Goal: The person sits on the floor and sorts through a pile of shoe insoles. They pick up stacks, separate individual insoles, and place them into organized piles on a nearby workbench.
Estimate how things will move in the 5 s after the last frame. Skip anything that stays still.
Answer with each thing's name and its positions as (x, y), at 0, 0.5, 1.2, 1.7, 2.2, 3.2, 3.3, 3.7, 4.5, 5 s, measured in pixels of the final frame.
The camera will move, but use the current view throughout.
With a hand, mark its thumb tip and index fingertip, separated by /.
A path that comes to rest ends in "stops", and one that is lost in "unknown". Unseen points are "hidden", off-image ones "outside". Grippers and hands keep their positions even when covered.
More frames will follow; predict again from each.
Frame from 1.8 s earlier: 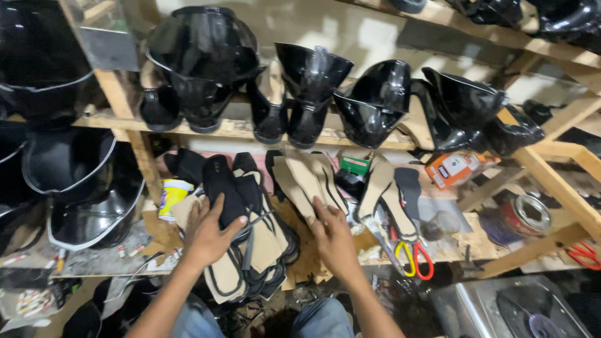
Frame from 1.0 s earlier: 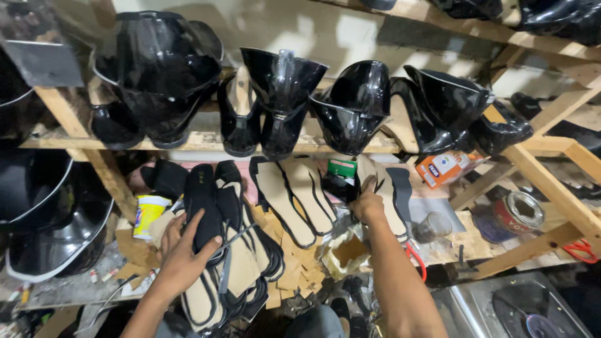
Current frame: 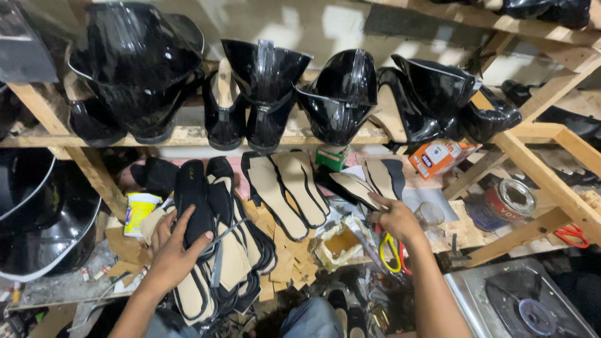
large bundle of insoles: (214, 246) (211, 245) (201, 254) (197, 262) (210, 251) (182, 247) (175, 239) (182, 239) stops
beige insole with black edge: (359, 191) (346, 179) (344, 190) stops
beige insole with black edge: hidden hidden (220, 219) (232, 242) (250, 217) (274, 197) stops
thin stack of beige insoles: hidden hidden hidden hidden (183, 259) (192, 271) (205, 283) (212, 316) (224, 318) (216, 297)
beige insole with black edge: hidden hidden hidden hidden hidden hidden hidden hidden (271, 269) (259, 272)
left hand: (209, 238)/(190, 208) (211, 237)/(188, 204) (180, 209)/(182, 199) (198, 211)/(175, 188) (199, 286)/(160, 263) (198, 293)/(169, 275) (216, 320)/(180, 284) outside/(227, 312) (209, 298)/(235, 283) (201, 277)/(235, 275)
right hand: (371, 218)/(370, 195) (352, 187)/(357, 177) (253, 217)/(249, 192) (239, 249)/(242, 210) (269, 239)/(268, 220) (219, 269)/(215, 238) (215, 262)/(214, 234) (232, 272)/(230, 253) (315, 330)/(295, 315) (297, 332)/(299, 293)

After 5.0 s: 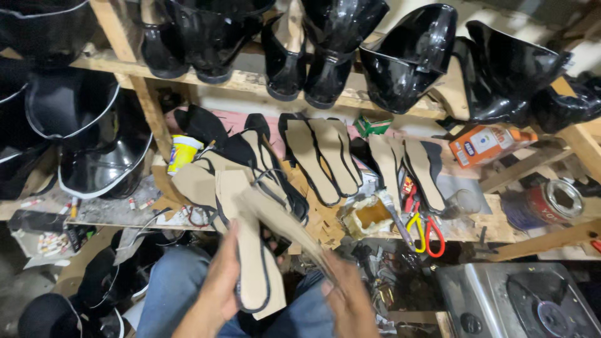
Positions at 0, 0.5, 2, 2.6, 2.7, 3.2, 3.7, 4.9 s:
large bundle of insoles: (239, 178) (239, 178) (239, 178) (232, 197) (233, 194) (221, 187) (234, 174) (248, 176)
thin stack of beige insoles: (249, 244) (241, 233) (293, 204) (308, 164) stops
beige insole with black edge: (286, 230) (394, 163) (386, 162) stops
stack of beige and black insoles: hidden hidden hidden hidden hidden (211, 183) (209, 176) (234, 207)
left hand: (236, 224)/(265, 229) (243, 238)/(246, 226) (305, 289)/(301, 249) (209, 199)/(204, 193) (209, 193)/(207, 193) (219, 180)/(218, 174) (206, 160)/(196, 154) (230, 207)/(242, 194)
right hand: (318, 290)/(324, 256) (389, 180)/(413, 158) (295, 253)/(301, 222) (328, 222)/(327, 193) (267, 255)/(263, 223) (230, 243)/(243, 187) (258, 239)/(255, 212) (258, 257)/(275, 208)

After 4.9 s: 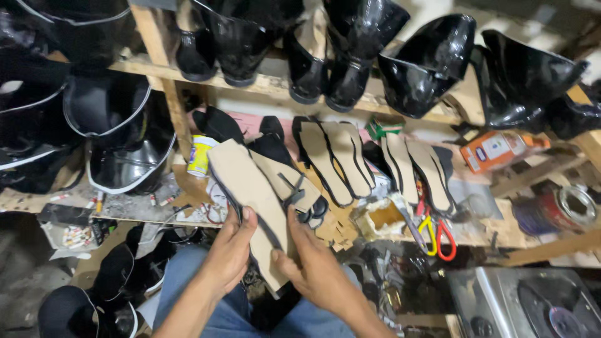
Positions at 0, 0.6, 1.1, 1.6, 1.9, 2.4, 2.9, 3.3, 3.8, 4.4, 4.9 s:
large bundle of insoles: (282, 183) (282, 183) (282, 183) (282, 183) (282, 183) (282, 183) (282, 183) (282, 183) (282, 183) (258, 183) (267, 195)
stack of beige and black insoles: (252, 207) (205, 207) (249, 218) (285, 225) (264, 202) (282, 217) (282, 201) (230, 197) (280, 197) (324, 164) (324, 164)
beige insole with black edge: (254, 208) (383, 162) (412, 163) (412, 163) (412, 163) hidden hidden hidden hidden hidden hidden
beige insole with black edge: hidden (211, 201) (255, 215) (296, 220) (278, 202) (403, 149) (407, 164) (407, 164) (407, 164) hidden hidden
left hand: (248, 206)/(259, 194) (188, 206)/(190, 201) (242, 235)/(234, 218) (268, 250)/(276, 231) (271, 234)/(270, 213) (265, 213)/(293, 202) (287, 229)/(285, 210) (240, 223)/(236, 205) (279, 238)/(282, 215) (248, 208)/(228, 198) (264, 207)/(265, 166)
right hand: (275, 255)/(291, 208) (393, 216)/(412, 189) (346, 208)/(339, 212) (302, 226)/(316, 191) (279, 279)/(298, 221) (400, 179)/(412, 154) (289, 273)/(317, 209) (334, 242)/(330, 229) (305, 260)/(314, 217) (282, 216)/(295, 175) (285, 221)/(312, 168)

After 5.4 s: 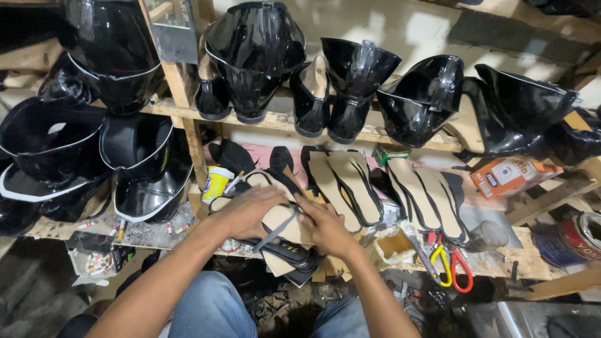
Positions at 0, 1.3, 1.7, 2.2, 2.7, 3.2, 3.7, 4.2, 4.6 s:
large bundle of insoles: (277, 225) (255, 206) stops
stack of beige and black insoles: hidden (280, 218) (265, 216) (286, 255) (300, 269) (274, 277) (258, 246) hidden hidden
beige insole with black edge: hidden hidden (272, 212) (304, 224) (398, 180) (417, 193) (417, 193) hidden hidden
beige insole with black edge: hidden hidden hidden hidden hidden (297, 208) (318, 202) (399, 184) (428, 185)
left hand: (274, 244)/(289, 203) (263, 255)/(230, 196) (266, 244)/(272, 233) (294, 249)/(296, 236) (306, 264)/(305, 246) (274, 239)/(290, 241) (228, 234)/(266, 210) (231, 240)/(250, 214) (227, 251)/(232, 242)
right hand: (299, 219)/(295, 197) (266, 249)/(270, 227) (278, 264)/(291, 224) (309, 276)/(310, 230) (393, 205)/(394, 181) (337, 249)/(328, 223) (319, 278)/(330, 234) (398, 224)/(405, 198) (431, 215)/(433, 198)

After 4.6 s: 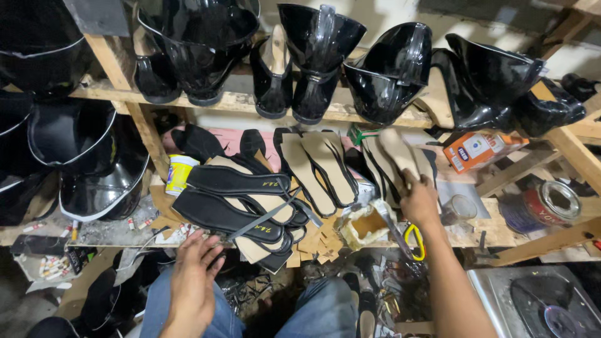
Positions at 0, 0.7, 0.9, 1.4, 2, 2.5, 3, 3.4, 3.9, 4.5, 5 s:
large bundle of insoles: (242, 207) (217, 204) (215, 201) (249, 229) (255, 238) stops
beige insole with black edge: (402, 161) (418, 179) (418, 179) (418, 179) (418, 179) (418, 179) hidden hidden hidden hidden hidden
stack of beige and black insoles: hidden hidden (220, 165) (239, 182) (236, 166) (205, 171) (226, 196) (239, 193) (242, 220) (260, 216) (254, 235)
beige insole with black edge: hidden hidden hidden hidden hidden (215, 163) (283, 158) (305, 173) (305, 173) hidden hidden
beige insole with black edge: hidden hidden hidden hidden hidden hidden (229, 189) (242, 183) (376, 153) (388, 175) (388, 175)
left hand: (197, 242)/(203, 232) (211, 218)/(203, 218) (211, 210)/(203, 201) (228, 207)/(224, 199) (236, 189)/(224, 180) (210, 168)/(228, 160) (230, 186)/(241, 184) (241, 195)/(258, 193) (245, 218)/(247, 207) (260, 222)/(260, 204) (238, 215)/(251, 207)
right hand: (406, 191)/(407, 174) (253, 185)/(255, 173) (261, 193)/(256, 169) (270, 194)/(273, 167) (259, 211)/(281, 158) (257, 232)/(289, 175) (292, 204)/(300, 173) (267, 237)/(268, 197) (372, 182)/(379, 165) (292, 227)/(308, 193) (271, 225)/(273, 197)

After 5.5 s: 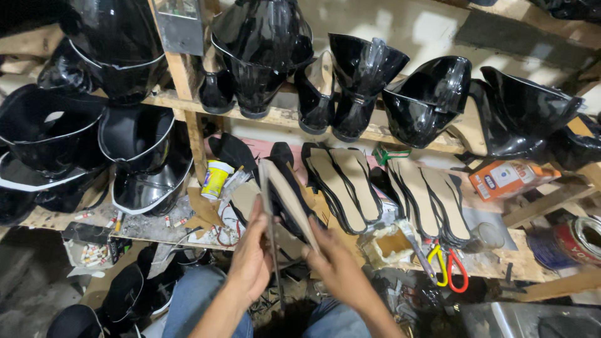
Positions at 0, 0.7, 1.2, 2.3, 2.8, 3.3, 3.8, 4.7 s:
large bundle of insoles: (277, 221) (277, 221) (271, 220) (262, 216) (274, 212) (258, 212) (242, 214) (249, 221)
stack of beige and black insoles: (270, 230) (275, 198) hidden hidden hidden hidden hidden hidden
stack of black insoles: hidden hidden (281, 187) (304, 183) (354, 178) (339, 193) (339, 193) hidden
beige insole with black edge: hidden hidden hidden hidden hidden (275, 220) (293, 214) (327, 177)
left hand: (265, 221)/(269, 205) (268, 230)/(261, 221) (260, 233)/(251, 225) (266, 228)/(229, 209) (289, 242)/(293, 213) (253, 210)/(279, 208) (251, 219)/(262, 207) (258, 227)/(265, 212)
right hand: (308, 252)/(315, 220) (312, 252)/(308, 212) (298, 223)/(298, 209) (309, 203)/(310, 197) (346, 177)/(349, 171) (272, 269)/(287, 222) (284, 278)/(314, 226) (335, 214)/(336, 197)

